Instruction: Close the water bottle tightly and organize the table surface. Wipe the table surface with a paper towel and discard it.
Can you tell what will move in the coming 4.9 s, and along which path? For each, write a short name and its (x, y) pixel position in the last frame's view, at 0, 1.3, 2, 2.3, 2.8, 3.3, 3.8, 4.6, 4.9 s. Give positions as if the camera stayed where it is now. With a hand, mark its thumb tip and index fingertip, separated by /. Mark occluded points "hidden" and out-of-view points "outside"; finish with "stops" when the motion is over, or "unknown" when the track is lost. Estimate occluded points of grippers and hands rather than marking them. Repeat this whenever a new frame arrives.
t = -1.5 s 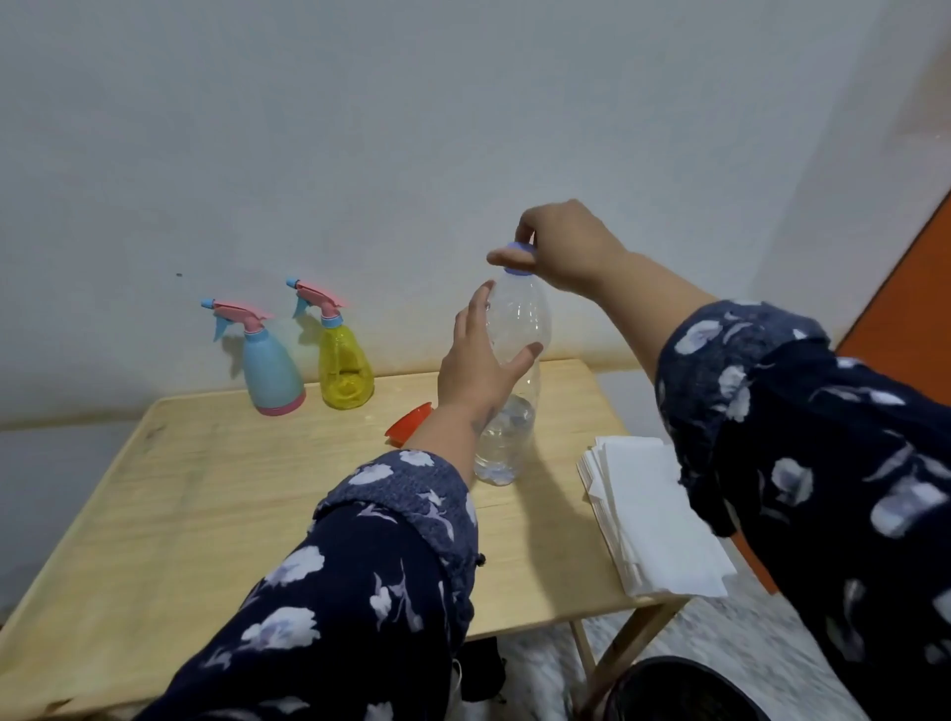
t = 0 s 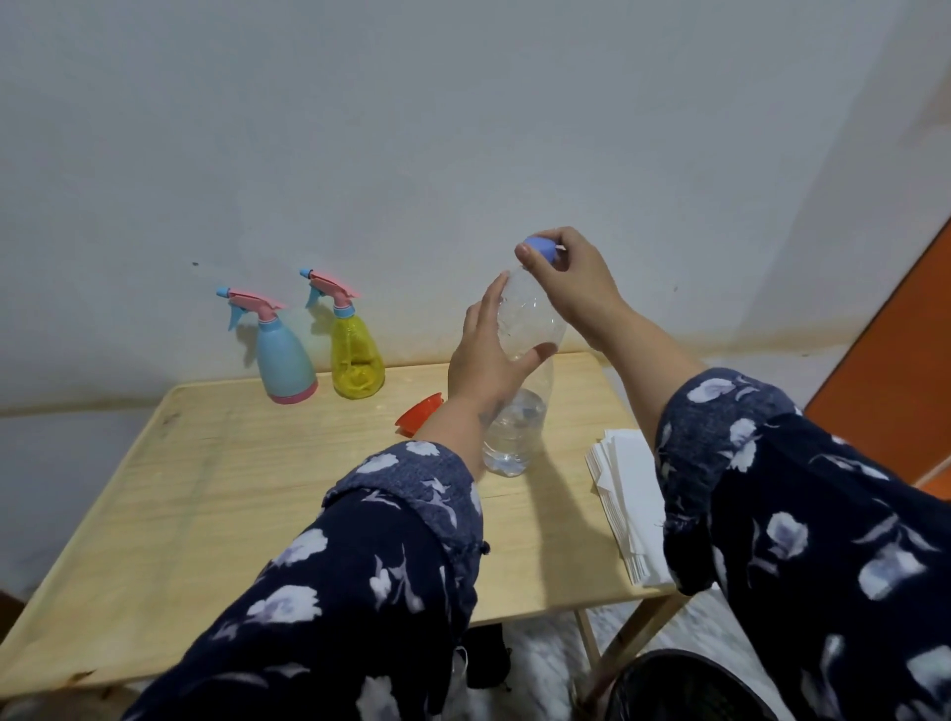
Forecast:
clear plastic water bottle: (525, 372) (526, 350) (583, 268) (583, 268) (575, 282) stops
blue bottle cap: (541, 251) (521, 239) (593, 180) (600, 188) stops
red funnel: (421, 415) (435, 397) (510, 350) (520, 363) stops
white paper towel: (642, 502) (642, 502) (642, 502) (642, 502) (642, 502) (642, 502) (664, 506) (667, 454) (603, 390)
left hand: (555, 340)/(499, 270) (437, 404)/(452, 379) (528, 354)/(499, 336) (533, 373)/(509, 349) (530, 377)/(491, 344) (593, 443)/(583, 417) (636, 486)/(612, 433) (658, 461)/(639, 368) (569, 397)/(549, 336)
right hand: (516, 246)/(526, 243) (476, 389)/(550, 346) (546, 314)/(598, 274) (549, 314)/(598, 274) (547, 327)/(609, 277) (646, 428)/(656, 414) (675, 457)/(684, 463) (656, 410)/(652, 426) (631, 341)/(625, 325)

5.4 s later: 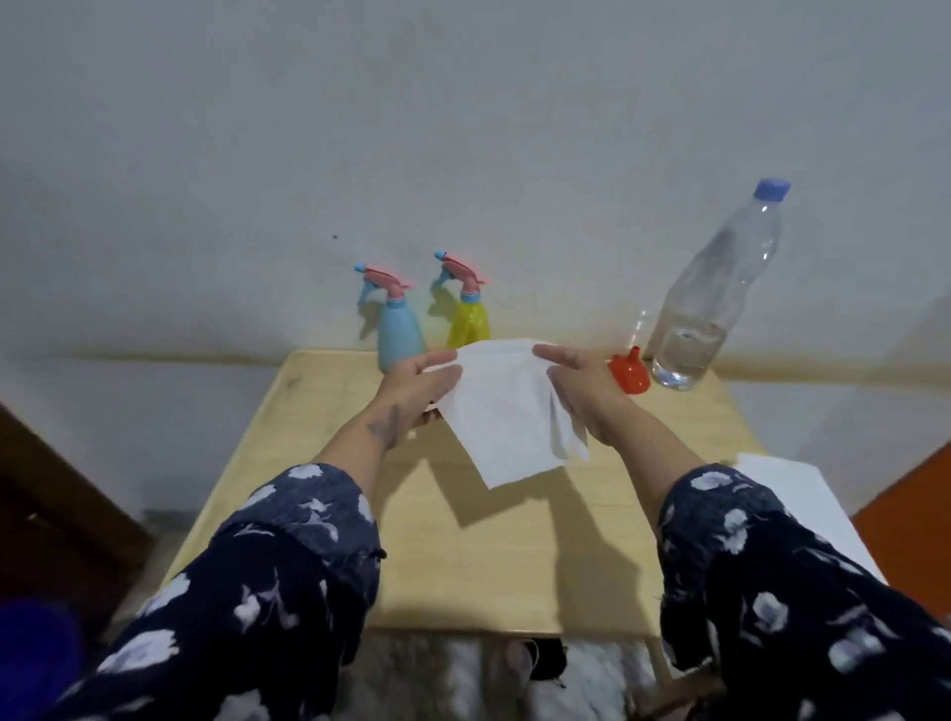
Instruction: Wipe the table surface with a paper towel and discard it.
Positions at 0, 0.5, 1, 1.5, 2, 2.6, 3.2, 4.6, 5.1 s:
white paper towel: (502, 407) (411, 440) (401, 439) (400, 440) (394, 448) (399, 447) (396, 458) (391, 461) (391, 469)
left hand: (460, 373)/(459, 358) (368, 413)/(371, 391) (362, 415)/(357, 383) (371, 436)/(363, 404) (349, 453)/(349, 422) (362, 450)/(360, 417) (354, 431)/(356, 409) (349, 458)/(353, 423) (332, 480)/(349, 448)
right hand: (559, 375)/(535, 353) (428, 430)/(450, 378) (414, 428)/(436, 383) (405, 431)/(418, 402) (398, 456)/(411, 428) (400, 449)/(404, 421) (394, 453)/(408, 424) (398, 469)/(401, 451) (401, 488)/(396, 459)

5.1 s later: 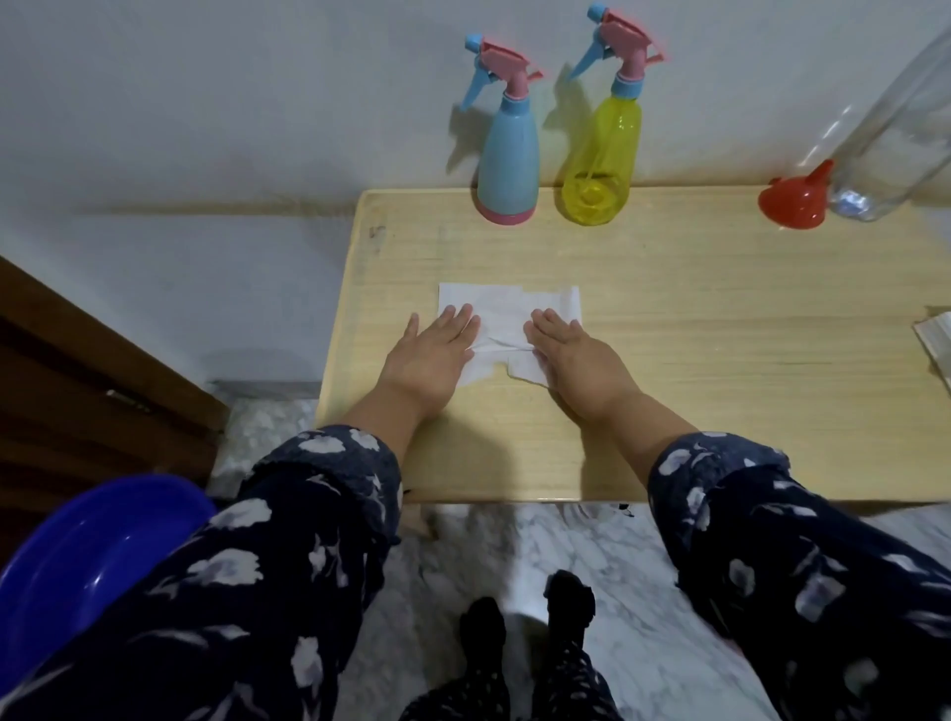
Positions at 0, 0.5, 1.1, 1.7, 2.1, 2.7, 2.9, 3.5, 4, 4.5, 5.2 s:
white paper towel: (507, 330) (510, 396) (525, 426) (599, 411) (629, 255) (607, 245) (612, 262) (649, 351) (684, 426) (676, 417) (761, 362)
left hand: (463, 345)/(472, 307) (461, 427)/(474, 387) (504, 451)/(502, 402) (552, 430)/(564, 379) (586, 270)/(604, 231) (589, 264)/(586, 233) (587, 283)/(590, 248) (626, 379)/(621, 338) (666, 462)/(656, 418) (652, 443)/(655, 392) (731, 373)/(720, 352)
right hand: (546, 352)/(532, 319) (564, 429)/(536, 390) (561, 451)/(538, 403) (665, 444)/(608, 395) (690, 274)/(649, 241) (638, 269)/(626, 246) (648, 284)/(630, 261) (700, 376)/(669, 344) (739, 462)/(700, 420) (721, 444)/(676, 400) (825, 394)/(774, 360)

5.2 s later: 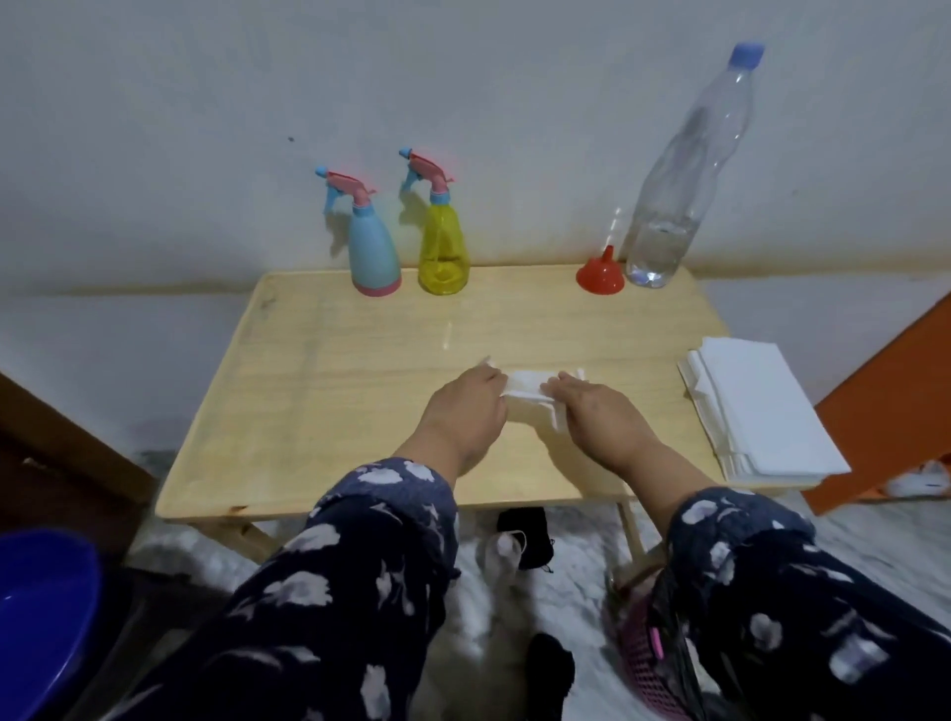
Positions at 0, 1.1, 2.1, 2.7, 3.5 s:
white paper towel: (528, 385) (543, 307) (549, 338) (561, 389) (568, 432)
left hand: (499, 392)/(502, 379) (537, 320)/(522, 300) (550, 361)/(541, 335) (560, 419)/(544, 388) (558, 465)/(551, 426)
right hand: (572, 406)/(543, 384) (565, 320)/(558, 299) (573, 357)/(566, 334) (584, 413)/(577, 387) (601, 464)/(581, 422)

